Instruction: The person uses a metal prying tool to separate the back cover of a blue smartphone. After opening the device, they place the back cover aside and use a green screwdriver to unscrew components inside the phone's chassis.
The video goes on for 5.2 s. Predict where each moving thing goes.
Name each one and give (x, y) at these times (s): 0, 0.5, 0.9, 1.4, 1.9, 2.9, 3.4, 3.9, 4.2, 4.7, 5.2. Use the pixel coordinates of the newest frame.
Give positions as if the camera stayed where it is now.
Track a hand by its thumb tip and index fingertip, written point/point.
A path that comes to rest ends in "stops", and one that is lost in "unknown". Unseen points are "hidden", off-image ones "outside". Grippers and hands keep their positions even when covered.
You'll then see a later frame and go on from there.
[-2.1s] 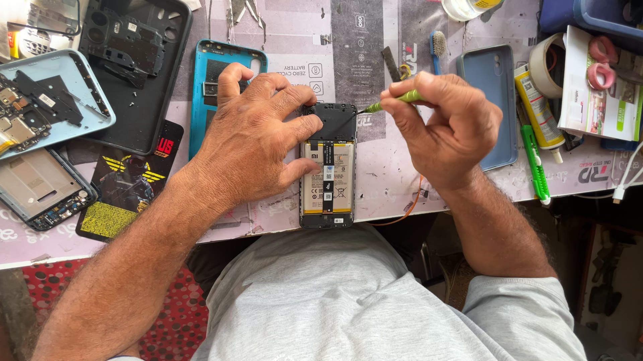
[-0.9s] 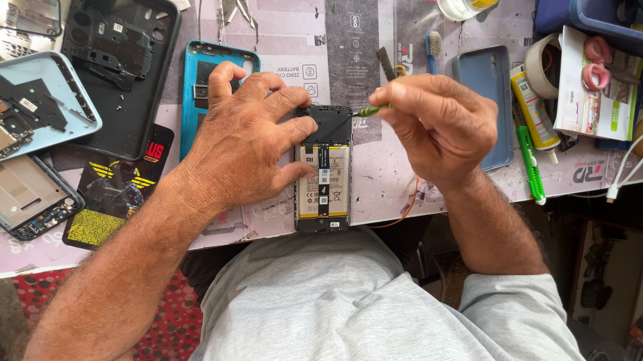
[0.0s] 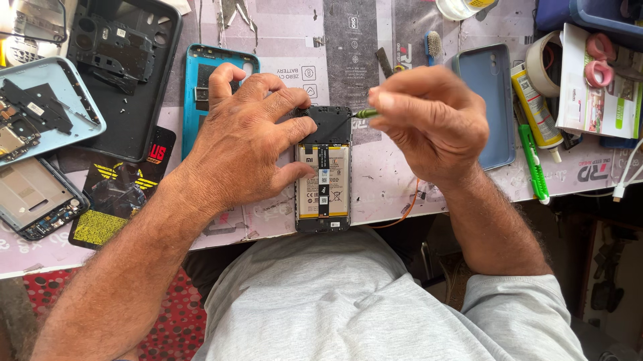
green screwdriver: (375, 113) (379, 106) (375, 111) (373, 115) (380, 107) (384, 104) (388, 92) (402, 90) (392, 95) (391, 93) (384, 99)
left hand: (308, 175)/(311, 131) (307, 174)/(310, 130) (308, 174)/(309, 131) (309, 173)/(310, 130) (309, 174)/(311, 131) (330, 125)/(317, 122) (221, 128)/(222, 133) (234, 149)/(243, 127) (308, 157)/(310, 124) (312, 157)/(313, 133) (311, 157)/(313, 135)
right hand: (377, 116)/(378, 99) (374, 117)/(379, 96) (373, 119)/(378, 101) (373, 121)/(375, 99) (371, 126)/(379, 97) (393, 104)/(411, 71) (390, 92)/(406, 62) (406, 86)/(427, 56) (397, 94)/(417, 60) (395, 93)/(414, 59) (390, 97)/(399, 77)

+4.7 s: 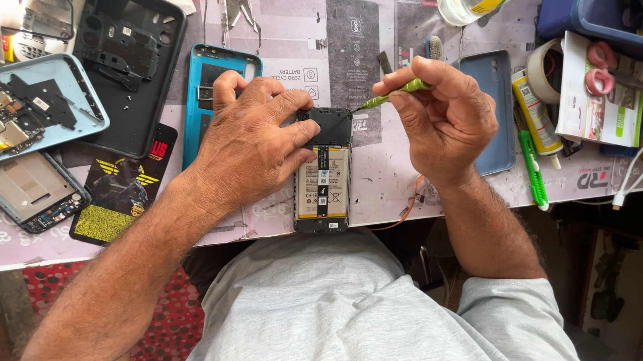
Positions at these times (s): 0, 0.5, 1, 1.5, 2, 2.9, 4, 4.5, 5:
green screwdriver: (391, 96) (384, 102) (379, 112) (377, 107) (375, 108) (376, 106) (378, 102) (374, 109) (385, 97)
right hand: (395, 96)/(415, 63) (390, 100)/(399, 80) (375, 119)/(393, 97) (380, 112)/(386, 94) (380, 110)/(382, 95) (377, 112)/(383, 99) (375, 115)/(383, 95) (372, 117)/(382, 90) (390, 100)/(401, 71)

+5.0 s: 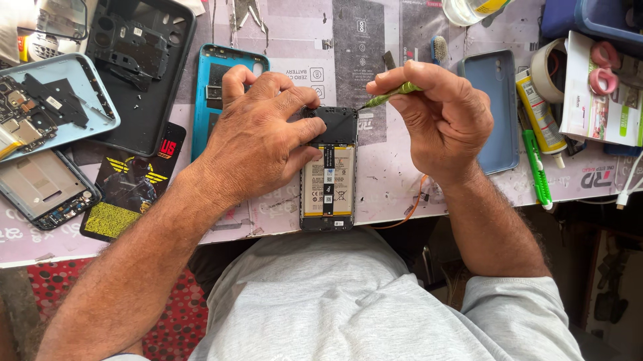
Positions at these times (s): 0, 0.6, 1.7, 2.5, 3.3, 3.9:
green screwdriver: (391, 95) (374, 118) (372, 94) (375, 101) stops
left hand: (316, 159)/(320, 135) (325, 138)/(316, 134) (312, 149)/(319, 139) (318, 162)/(322, 139) stops
right hand: (395, 98)/(407, 69) (389, 123)/(409, 87) (382, 96)/(410, 66) (375, 100)/(396, 85) (379, 99)/(409, 81) (374, 101)/(404, 85)

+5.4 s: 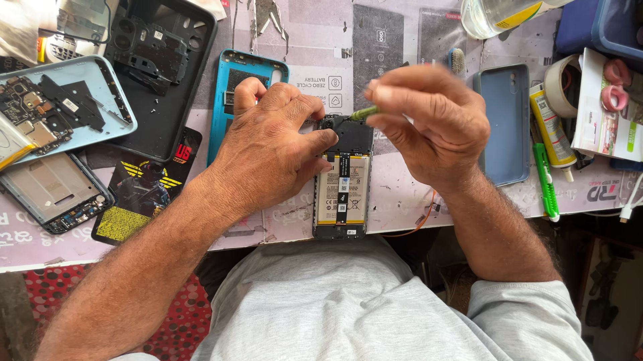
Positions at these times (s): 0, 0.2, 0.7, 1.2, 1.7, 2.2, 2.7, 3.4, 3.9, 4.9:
green screwdriver: (370, 111) (367, 115) (372, 107) (367, 116) (370, 107) (366, 118) (370, 107) (380, 106) (364, 124) (398, 91)
left hand: (326, 170)/(332, 146) (323, 171)/(331, 145) (325, 172)/(331, 148) (325, 169)/(330, 142) (323, 171)/(329, 145) (324, 171)/(330, 144) (322, 170)/(330, 144) (326, 161)/(331, 132) (327, 139)/(320, 136) (288, 96)/(288, 110)
right hand: (373, 116)/(378, 98) (372, 120)/(373, 103) (377, 113)/(377, 96) (373, 117)/(372, 100) (370, 123)/(374, 99) (370, 122)/(372, 100) (367, 120)/(371, 91) (382, 114)/(389, 85) (383, 129)/(393, 96) (412, 88)/(439, 50)

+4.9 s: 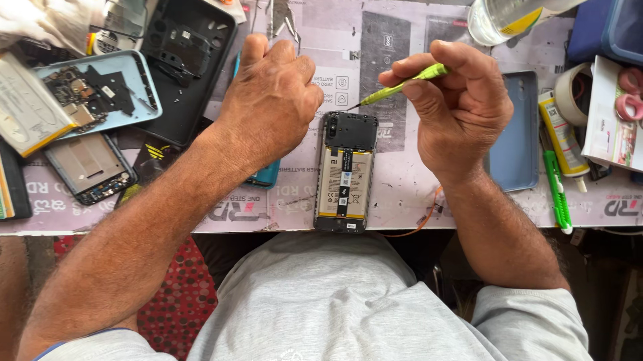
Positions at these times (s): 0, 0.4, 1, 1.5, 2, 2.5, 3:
green screwdriver: (398, 87) (393, 93) (369, 97) (348, 108) (339, 110) (346, 105) (348, 100)
left hand: (300, 94)/(299, 107) (299, 107)/(296, 110) (328, 145)/(320, 133) (335, 149)/(322, 129) (335, 148)/(324, 127) (334, 149)/(322, 128) (329, 146)/(325, 121)
right hand: (412, 86)/(435, 48) (404, 94)/(426, 60) (376, 101)/(389, 70) (355, 120)/(361, 97) (346, 121)/(345, 98) (354, 114)/(350, 93) (354, 113)/(352, 93)

